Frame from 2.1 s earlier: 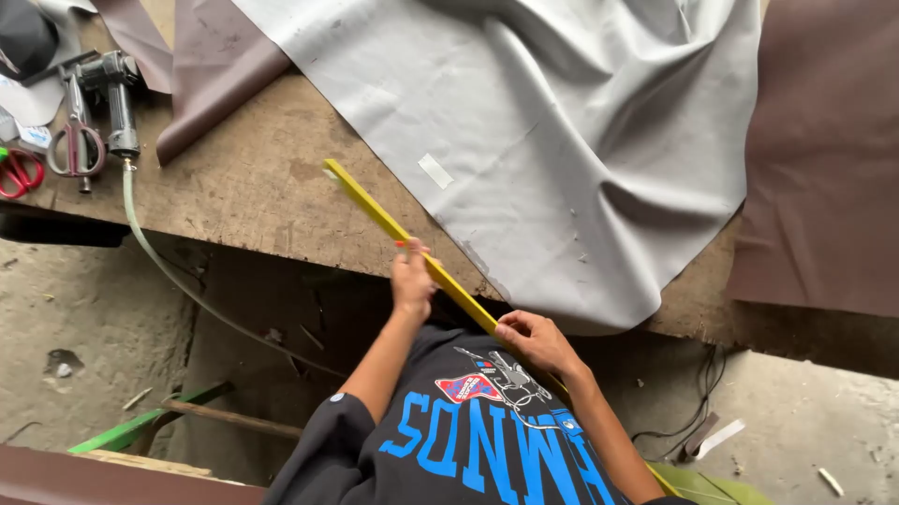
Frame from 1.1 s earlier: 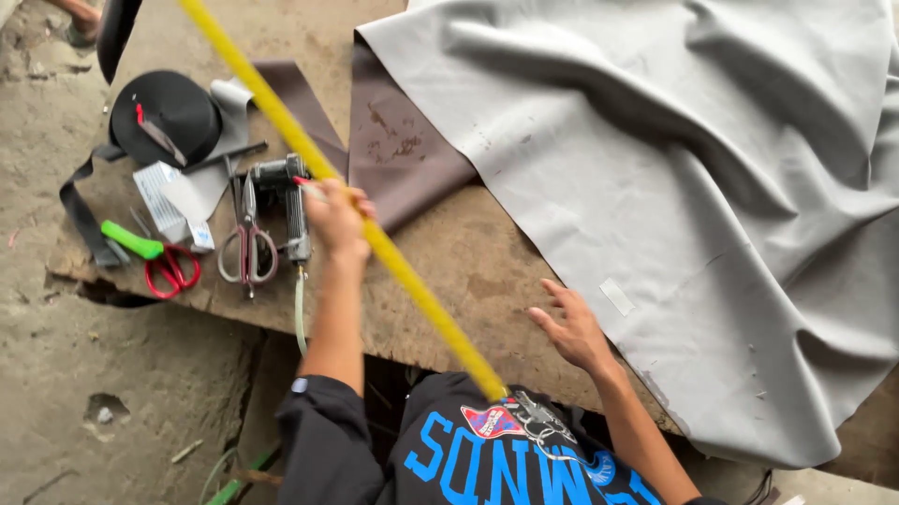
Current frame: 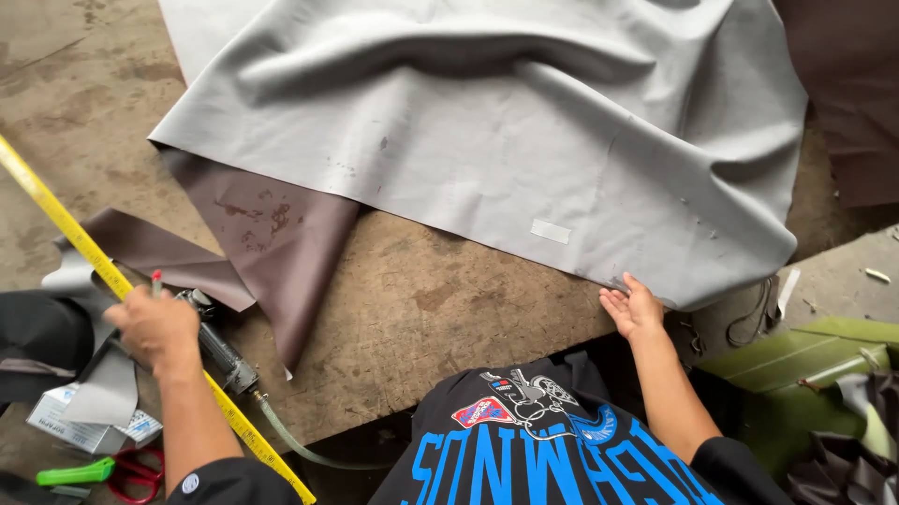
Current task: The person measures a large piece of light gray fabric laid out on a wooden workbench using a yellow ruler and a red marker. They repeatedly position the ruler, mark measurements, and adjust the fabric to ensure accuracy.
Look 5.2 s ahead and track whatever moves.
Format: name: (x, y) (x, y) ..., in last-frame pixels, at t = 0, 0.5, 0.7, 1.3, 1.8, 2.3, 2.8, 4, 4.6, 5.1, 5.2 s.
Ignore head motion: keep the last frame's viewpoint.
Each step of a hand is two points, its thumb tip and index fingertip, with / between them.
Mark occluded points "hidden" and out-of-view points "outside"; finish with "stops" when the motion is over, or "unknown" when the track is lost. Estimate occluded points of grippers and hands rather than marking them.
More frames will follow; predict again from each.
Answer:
long yellow ruler: (119, 285) (101, 273) stops
large light gray fabric sheet: (520, 119) (521, 90) (504, 82) (535, 96) (540, 144) (557, 148) (535, 149) (521, 161) (493, 156) (475, 114) (479, 110)
red-tipped marker pen: (156, 286) (192, 160) (154, 127) (406, 289) (617, 332) (578, 343) (391, 419) (408, 403) (384, 440) (364, 373) (359, 366)
left hand: (161, 295)/(149, 294) (202, 172)/(187, 163) (160, 146)/(149, 125) (390, 296)/(403, 269) (606, 339)/(605, 335) (600, 353)/(591, 336) (406, 396)/(375, 422) (415, 380)/(429, 406) (391, 428)/(406, 439) (363, 351)/(390, 368) (365, 350)/(386, 358)
right hand: (625, 274)/(624, 284) (601, 231)/(582, 248) (563, 235)/(565, 248) (897, 261)/(878, 243) (667, 240)/(620, 266) (681, 211)/(658, 231) (748, 250)/(760, 298) (703, 270)/(704, 299) (734, 308)/(732, 329) (787, 201)/(849, 197) (773, 193)/(806, 188)

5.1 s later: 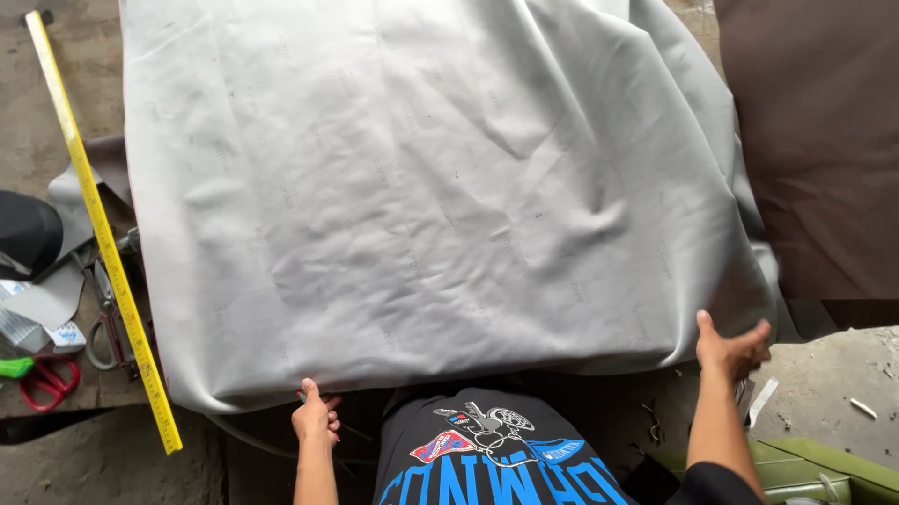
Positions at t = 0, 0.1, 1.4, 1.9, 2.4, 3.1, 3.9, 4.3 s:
large light gray fabric sheet: (442, 189) (449, 186) (481, 127) (498, 136) (522, 125) (469, 175) (504, 161) hidden
red-tipped marker pen: (303, 397) (299, 390) (308, 382) (310, 371) (331, 375) (372, 372) (368, 379) (286, 411)
left hand: (306, 377)/(329, 397) (308, 377)/(326, 387) (311, 369)/(318, 384) (314, 361)/(320, 375) (342, 365)/(332, 384) (380, 356)/(375, 377) (373, 373)/(388, 386) (290, 403)/(292, 412)
right hand: (703, 315)/(758, 323) (698, 305)/(730, 306) (799, 212)/(794, 238) (870, 217)/(873, 244) (841, 203)/outside (627, 204)/(642, 204) (686, 219)/(714, 193) unknown

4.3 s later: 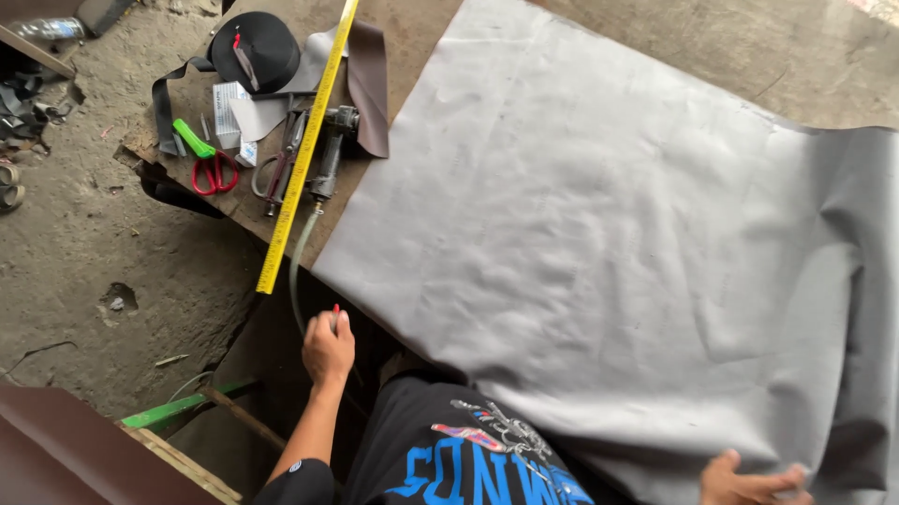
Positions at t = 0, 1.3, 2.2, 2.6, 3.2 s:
long yellow ruler: (316, 119) (417, 144) (512, 190) (509, 194) (533, 265)
red-tipped marker pen: (336, 320) (398, 227) (383, 217) (388, 217) (400, 223)
left hand: (344, 316)/(338, 324) (414, 232)/(421, 235) (397, 222)/(401, 223) (403, 223)/(406, 223) (411, 230)/(415, 229)

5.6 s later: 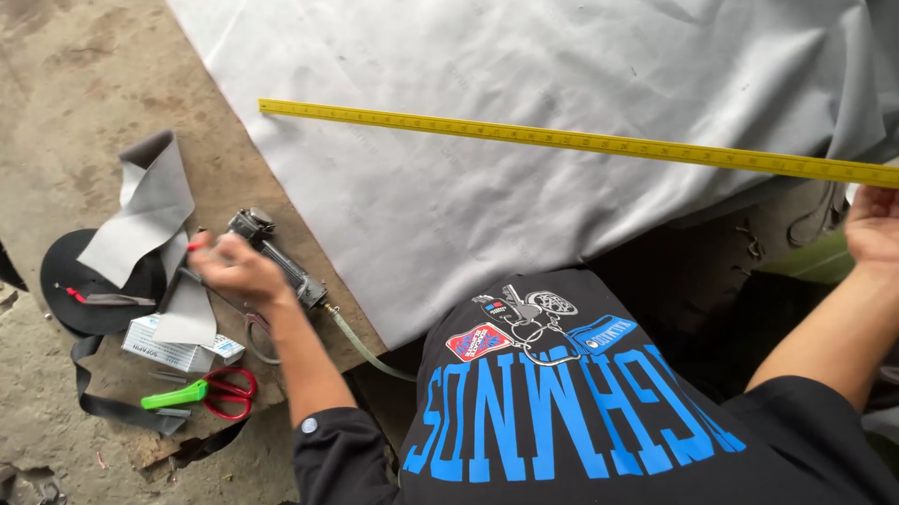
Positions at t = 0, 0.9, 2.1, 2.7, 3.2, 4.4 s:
long yellow ruler: (576, 140) (583, 149) (580, 149) (583, 150) (580, 169) (560, 129)
red-tipped marker pen: (205, 250) (402, 247) (414, 240) (521, 191) (525, 204) (417, 247)
left hand: (219, 246)/(212, 235) (409, 241)/(415, 238) (424, 238)/(415, 226) (518, 200)/(523, 162) (519, 214)/(525, 171) (423, 251)/(416, 230)
right hand: outside outside outside outside outside outside/(890, 129)

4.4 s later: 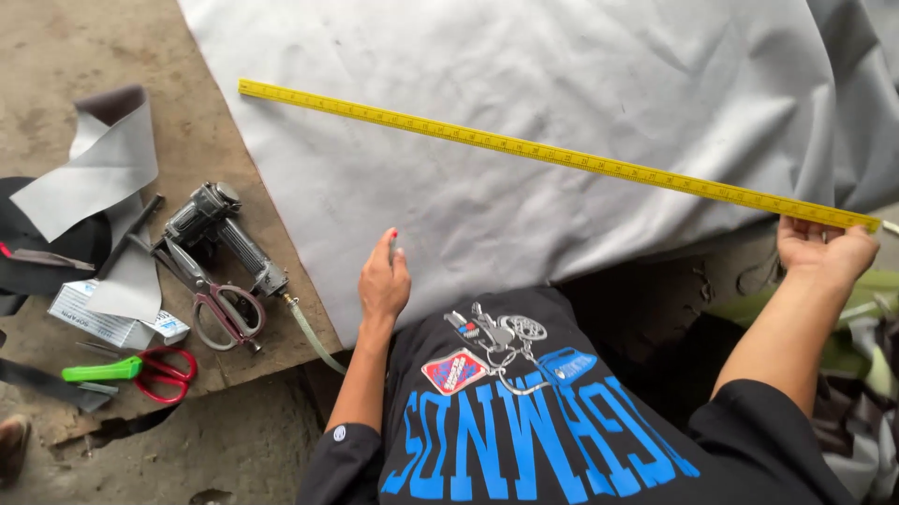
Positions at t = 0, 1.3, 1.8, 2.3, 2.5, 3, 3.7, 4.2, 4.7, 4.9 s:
long yellow ruler: (548, 153) (493, 31) outside outside outside outside outside outside outside outside
red-tipped marker pen: (392, 248) (277, 138) (271, 126) (271, 123) (265, 124) (269, 125) (274, 119) (280, 117) outside outside
left hand: (397, 253)/(393, 230) (279, 134)/(273, 140) (275, 130)/(271, 136) (276, 132)/(269, 135) (267, 129)/(267, 136) (272, 138)/(268, 138) (276, 130)/(271, 132) (284, 116)/(279, 117) outside outside
right hand: (862, 227)/(838, 204) outside outside outside outside outside outside outside outside outside

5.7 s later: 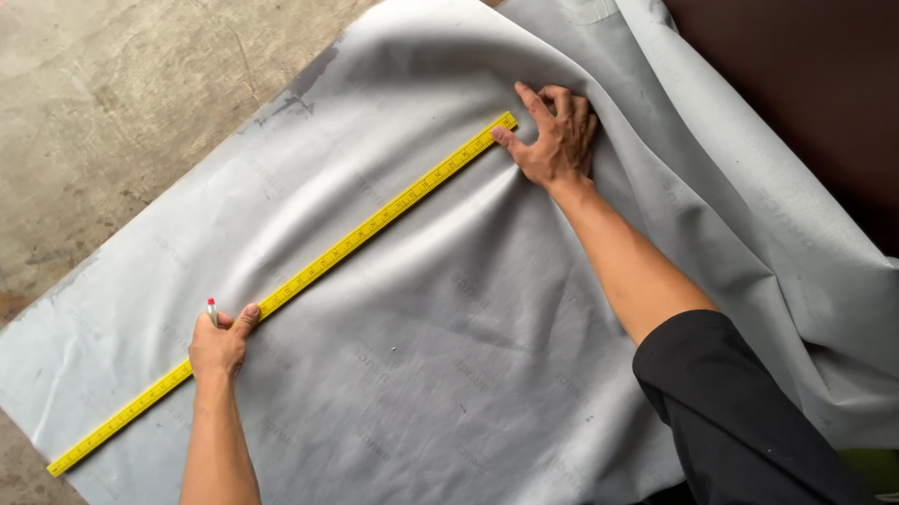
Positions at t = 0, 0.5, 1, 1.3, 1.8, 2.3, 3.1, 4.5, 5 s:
long yellow ruler: (295, 285) (311, 274) (356, 250) (354, 255) (352, 256) (332, 263) (217, 402) outside outside
large light gray fabric sheet: (464, 309) (464, 309) (464, 309) (464, 309) (464, 309) (464, 309) (464, 309) (369, 453) outside
red-tipped marker pen: (214, 314) (211, 307) (471, 94) (520, 60) (522, 78) (479, 59) outside outside outside
left hand: (253, 303)/(228, 328) (239, 299)/(221, 315) (496, 96)/(494, 92) (536, 84)/(528, 94) (527, 98)/(520, 107) (503, 79)/(504, 87) outside outside outside
right hand: (493, 132)/(518, 86) (498, 131)/(526, 80) (502, 132)/(535, 75) (503, 137)/(538, 71) (507, 137)/(544, 74) (502, 133)/(530, 80) (467, 321)/(465, 294) outside outside

